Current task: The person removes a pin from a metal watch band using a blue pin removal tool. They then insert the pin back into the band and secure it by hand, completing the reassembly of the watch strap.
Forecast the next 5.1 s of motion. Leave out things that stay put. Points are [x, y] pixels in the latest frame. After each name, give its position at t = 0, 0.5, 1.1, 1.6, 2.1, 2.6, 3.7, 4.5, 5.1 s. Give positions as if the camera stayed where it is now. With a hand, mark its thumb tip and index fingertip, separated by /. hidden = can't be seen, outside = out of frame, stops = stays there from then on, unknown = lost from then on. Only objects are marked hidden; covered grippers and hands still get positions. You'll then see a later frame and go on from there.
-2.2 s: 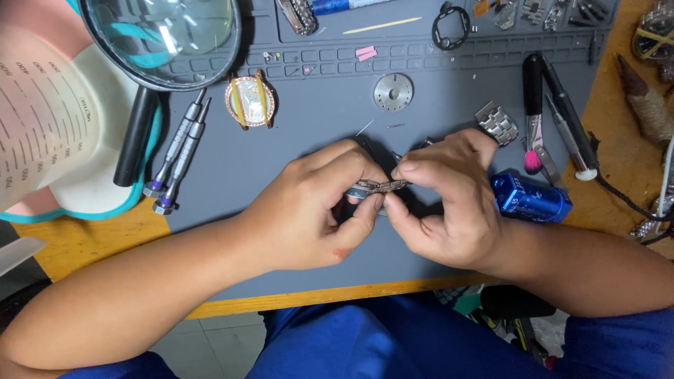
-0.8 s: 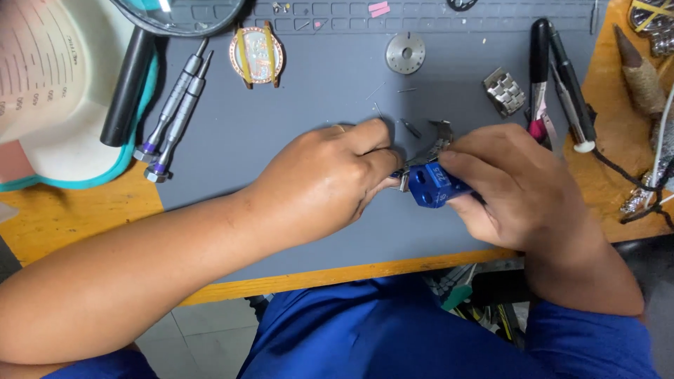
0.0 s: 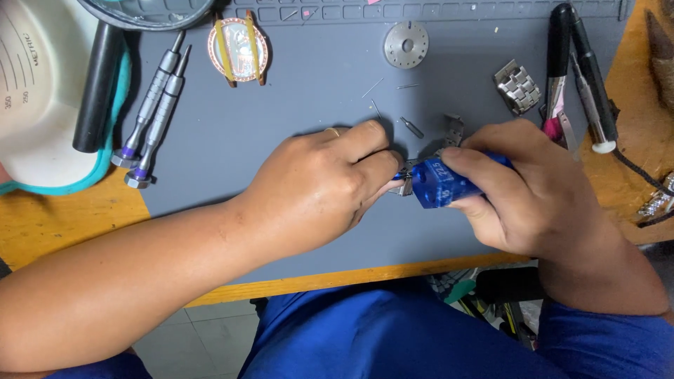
steel wristwatch with black dial and metal band: [401, 174] [401, 172] [399, 171] [403, 165] [404, 172] [418, 190] [407, 208] [381, 118] [412, 61]
blue hexagonal metal tool: [448, 181] [443, 182] [441, 184] [480, 176] [450, 182] [483, 189] [475, 223] [502, 168] [601, 107]
left hand: [403, 173]/[379, 172] [406, 175]/[378, 173] [405, 175]/[376, 172] [407, 172]/[395, 155] [414, 179]/[403, 163] [425, 205]/[415, 184] [429, 216]/[390, 205] [410, 134]/[388, 113] [394, 89]/[408, 43]
right hand: [451, 199]/[452, 153] [449, 202]/[447, 155] [440, 201]/[448, 159] [472, 193]/[496, 144] [447, 206]/[451, 150] [473, 213]/[488, 149] [462, 242]/[478, 182] [482, 189]/[511, 126] [558, 153]/[608, 34]

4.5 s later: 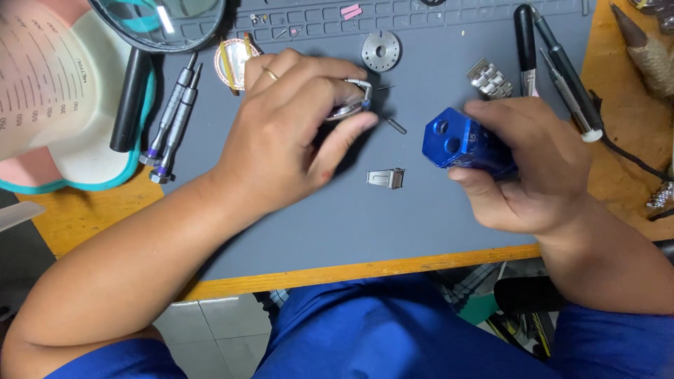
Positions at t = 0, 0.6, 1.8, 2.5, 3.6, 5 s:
steel wristwatch with black dial and metal band: [349, 102] [373, 55] [358, 60] stops
blue hexagonal metal tool: [465, 144] [501, 70] [426, 50] [428, 46] [423, 53] [422, 49]
left hand: [374, 114]/[355, 99] [362, 80]/[365, 39] [359, 73]/[362, 38] [349, 62]/[362, 34] [347, 62]/[360, 34] [344, 60]/[361, 40]
right hand: [455, 168]/[476, 110] [486, 115]/[518, 15] [421, 69]/[432, 14] [427, 71]/[436, 7] [421, 73]/[416, 20] [417, 67]/[420, 13]

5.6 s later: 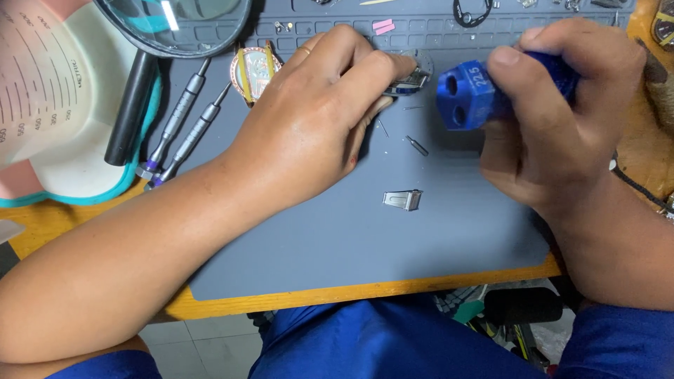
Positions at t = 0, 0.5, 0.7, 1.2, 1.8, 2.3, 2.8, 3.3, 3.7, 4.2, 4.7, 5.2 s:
blue hexagonal metal tool: [487, 92] [471, 84] [468, 87] [480, 91] [486, 87] [476, 89] [486, 91] [504, 87] [499, 81] [485, 79] [466, 76] [467, 81]
left hand: [387, 88]/[404, 67] [388, 89]/[404, 68] [390, 91]/[404, 66] [395, 89]/[411, 64] [401, 90]/[422, 58] [399, 88]/[423, 60] [398, 90]/[417, 62] [404, 98]/[399, 74] [403, 98]/[391, 82] [402, 103]/[386, 88] stops
right hand: [487, 100]/[482, 59] [462, 100]/[471, 47] [461, 99]/[465, 55] [509, 84]/[480, 61] [500, 75]/[472, 56] [470, 86]/[471, 57] [483, 89]/[490, 58] [506, 117]/[510, 47] [497, 108]/[511, 41] [479, 82]/[490, 44] [470, 71]/[465, 50] [474, 69]/[463, 56]

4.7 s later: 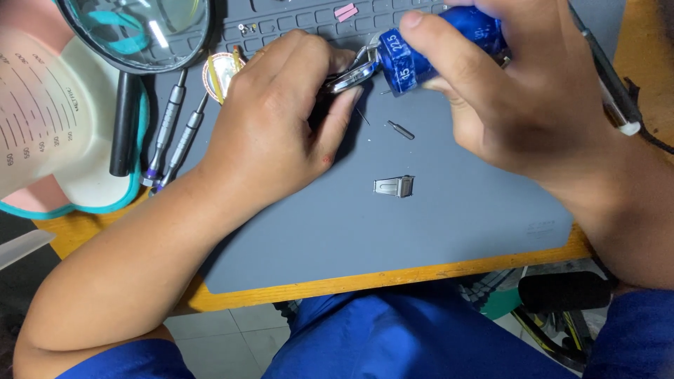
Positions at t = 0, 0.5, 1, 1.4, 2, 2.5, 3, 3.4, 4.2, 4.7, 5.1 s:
steel wristwatch with black dial and metal band: [353, 74] [351, 76] [331, 93] [346, 119] [394, 172] [393, 176] [388, 163] [380, 155] [349, 72] [233, 19] [252, 17]
blue hexagonal metal tool: [432, 51] [432, 57] [461, 65] [451, 86] [468, 81] stops
left hand: [354, 86]/[332, 81] [353, 87]/[333, 77] [323, 109]/[335, 79] [333, 133]/[352, 106] [383, 207]/[413, 143] [397, 212]/[409, 137] [390, 195]/[408, 132] [384, 174]/[397, 147] [340, 105]/[322, 65] [208, 36]/[232, 18] [244, 44]/[237, 23]
right hand: [438, 45]/[415, 25] [438, 43]/[414, 31] [453, 87]/[487, 21] [439, 100]/[483, 65] [433, 197]/[427, 138] [427, 205]/[434, 147] [429, 187]/[429, 139] [422, 174]/[420, 130] [399, 124]/[429, 113] [446, 90]/[429, 82] outside

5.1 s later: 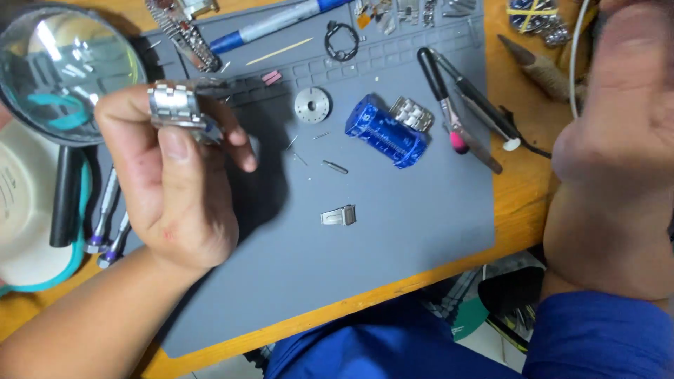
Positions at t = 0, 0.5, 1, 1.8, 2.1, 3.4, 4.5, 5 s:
steel wristwatch with black dial and metal band: [181, 112] [227, 123] [249, 140] [278, 182] [284, 181] [292, 190] [274, 202] [273, 205]
thin steel pin punch: [471, 35] [471, 35] [491, 39] [326, 197] [325, 193] [334, 145] hidden hidden
left hand: [176, 134]/[170, 115] [223, 146]/[212, 130] [240, 156]/[241, 145] [274, 196]/[277, 180] [279, 199]/[281, 180] [283, 192]/[296, 193] [293, 214]/[280, 210] [289, 217]/[284, 217]
right hand: [626, 15]/outside [481, 37]/[502, 27] [495, 40]/[506, 37] [326, 206]/[325, 184] [324, 207]/[324, 186] [320, 201]/[312, 160] [311, 212]/[297, 181] [310, 215]/[296, 188]

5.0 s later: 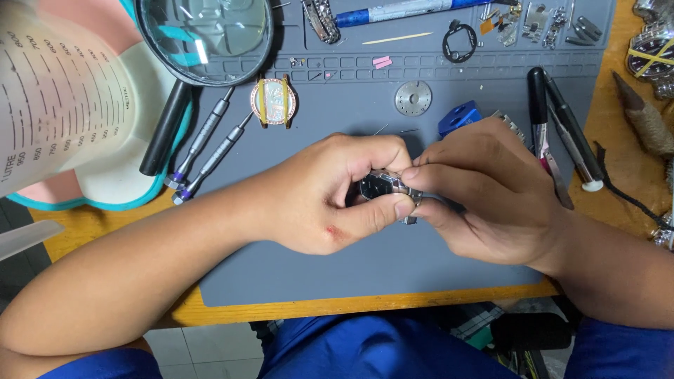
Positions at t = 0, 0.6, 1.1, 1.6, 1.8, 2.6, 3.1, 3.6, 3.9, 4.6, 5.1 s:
steel wristwatch with black dial and metal band: [388, 186] [392, 186] [392, 183] [390, 181] [389, 180] [382, 192] [385, 191] [389, 200] [390, 201] [391, 204] [391, 208]
thin steel pin punch: hidden hidden hidden hidden hidden hidden hidden [425, 192] [420, 194] [414, 200] [415, 204]
left hand: [413, 202]/[398, 201] [405, 196]/[406, 199] [405, 195]/[400, 200] [401, 194]/[397, 198] [399, 191]/[393, 195] [394, 207]/[402, 212] [400, 210]/[396, 211] [407, 217]/[400, 217] [408, 220]/[406, 215] [409, 218]/[409, 217] [412, 221]/[410, 219]
right hand: [418, 206]/[412, 176] [427, 203]/[417, 170] [419, 202]/[421, 164] [420, 198]/[420, 165] [417, 194]/[416, 166] [400, 206]/[419, 186] [436, 202]/[435, 178] [437, 197]/[440, 180] [430, 196]/[433, 175] [422, 195]/[427, 180] [422, 197]/[430, 186]

